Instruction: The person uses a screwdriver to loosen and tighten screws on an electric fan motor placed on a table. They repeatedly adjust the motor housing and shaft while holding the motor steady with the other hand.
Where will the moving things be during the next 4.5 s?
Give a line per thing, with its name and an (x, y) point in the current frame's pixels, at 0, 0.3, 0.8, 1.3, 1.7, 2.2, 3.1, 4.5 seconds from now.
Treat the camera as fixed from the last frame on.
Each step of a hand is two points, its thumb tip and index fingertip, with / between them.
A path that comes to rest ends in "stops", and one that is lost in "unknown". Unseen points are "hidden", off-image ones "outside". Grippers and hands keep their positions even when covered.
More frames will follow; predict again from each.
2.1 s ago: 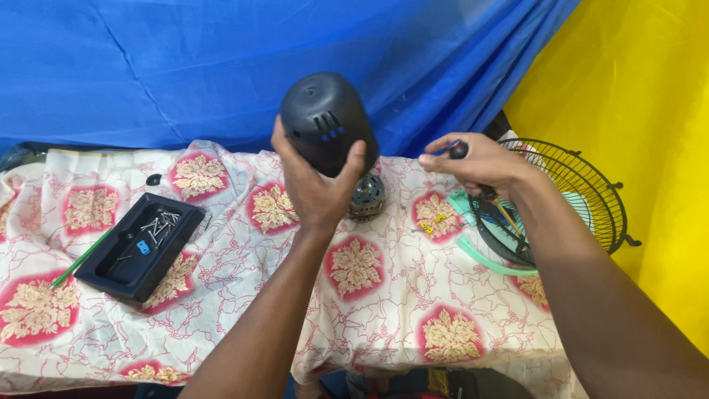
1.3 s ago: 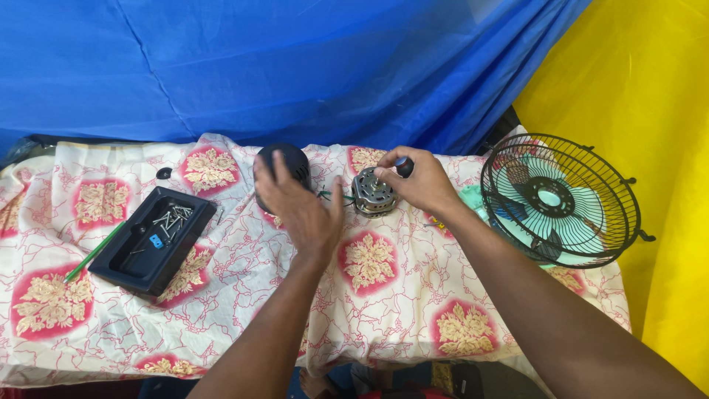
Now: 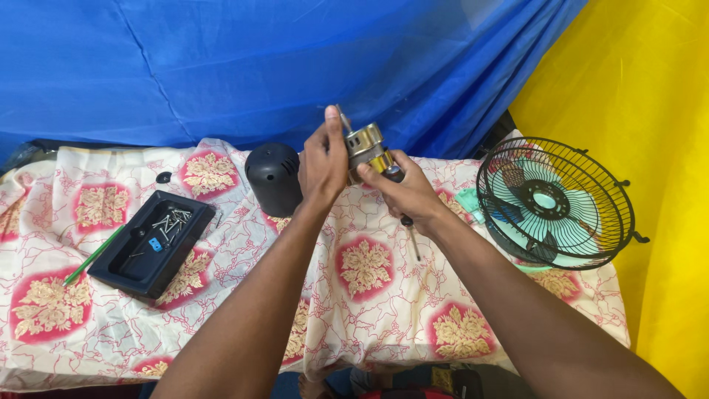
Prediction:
black plastic motor cover: (275, 180) (275, 180) (191, 112) (219, 138) (269, 185) (274, 193) stops
metal fan motor with wires: (367, 152) (395, 122) (397, 148) (382, 152) (379, 156) (382, 159) (393, 184) (397, 186)
black and red screwdriver: (404, 215) (406, 205) (424, 224) (410, 228) (409, 230) (413, 233) (440, 246) (454, 201)
left hand: (333, 111)/(342, 123) (315, 111)/(343, 126) (231, 156)/(214, 137) (237, 155)/(243, 151) (232, 155)/(230, 162) (232, 170)/(231, 195) (401, 205)/(380, 164) (411, 193)/(384, 162)
right hand: (363, 168)/(373, 165) (424, 116)/(382, 146) (414, 146)/(389, 167) (396, 152)/(373, 173) (395, 155)/(375, 175) (398, 157)/(376, 181) (406, 184)/(409, 206) (471, 195)/(467, 186)

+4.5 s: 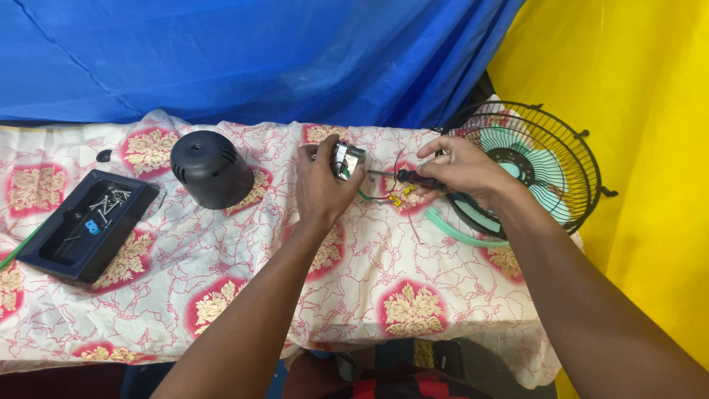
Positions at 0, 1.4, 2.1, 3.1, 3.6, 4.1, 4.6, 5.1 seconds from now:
black and red screwdriver: (408, 176) (386, 197) (384, 189) (390, 182) (390, 183) (390, 175) (392, 180) (389, 186)
right hand: (423, 169)/(422, 160) (395, 194)/(374, 201) (391, 186)/(382, 200) (387, 189)/(403, 200) (387, 190)/(398, 199) (385, 184)/(398, 195) (404, 183)/(406, 203) (391, 178)/(394, 207)

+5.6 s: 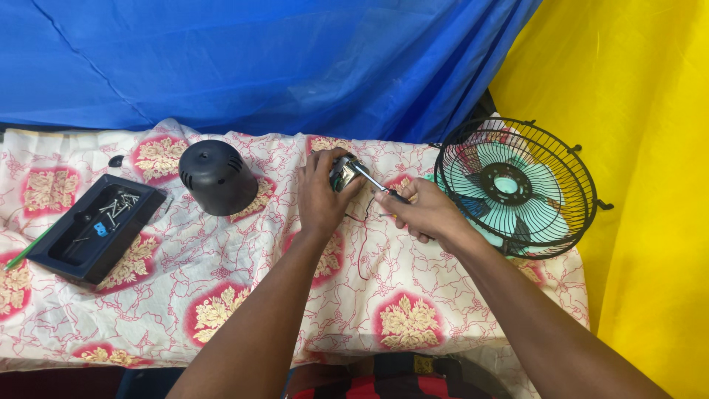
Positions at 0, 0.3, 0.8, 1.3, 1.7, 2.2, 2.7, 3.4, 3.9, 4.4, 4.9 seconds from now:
left hand: (362, 182)/(343, 153) (359, 180)/(340, 151) (356, 183)/(336, 154) (358, 184)/(338, 156) (357, 183)/(337, 156) (356, 186)/(336, 156) (358, 184)/(337, 156) (361, 187)/(340, 158) (359, 185)/(338, 155) (357, 187)/(327, 152) (358, 187)/(334, 155)
right hand: (379, 198)/(400, 213) (383, 194)/(390, 216) (381, 197)/(383, 222) (380, 202)/(385, 223) (380, 205)/(394, 220) (370, 203)/(387, 215) (383, 197)/(384, 218) (379, 209)/(392, 218) (375, 203)/(390, 219) (385, 202)/(386, 224) (384, 198)/(397, 221)

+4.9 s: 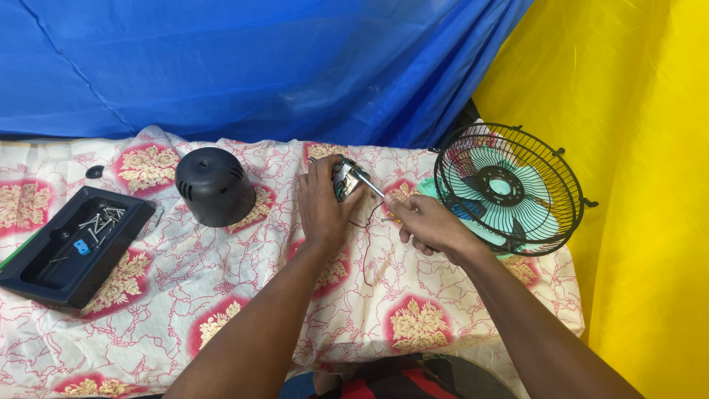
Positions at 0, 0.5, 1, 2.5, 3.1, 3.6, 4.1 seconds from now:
right hand: (392, 202)/(403, 224) (389, 211)/(403, 221) (392, 210)/(404, 228) (385, 209)/(398, 221) (396, 206)/(390, 225) (392, 203)/(393, 225) (384, 216)/(397, 223)

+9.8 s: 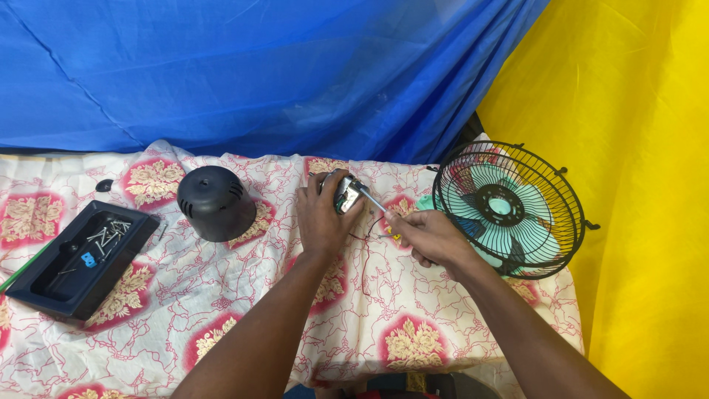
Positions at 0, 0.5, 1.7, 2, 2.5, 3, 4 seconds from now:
left hand: (362, 204)/(344, 171) (362, 204)/(343, 171) (365, 204)/(345, 172) (358, 194)/(343, 175) (330, 184)/(336, 174) (336, 175)/(336, 173) (345, 184)/(344, 183)
right hand: (389, 217)/(396, 239) (394, 222)/(402, 228) (390, 215)/(403, 228) (398, 199)/(403, 230) (396, 200)/(396, 230) (398, 210)/(394, 231) (388, 210)/(394, 224)

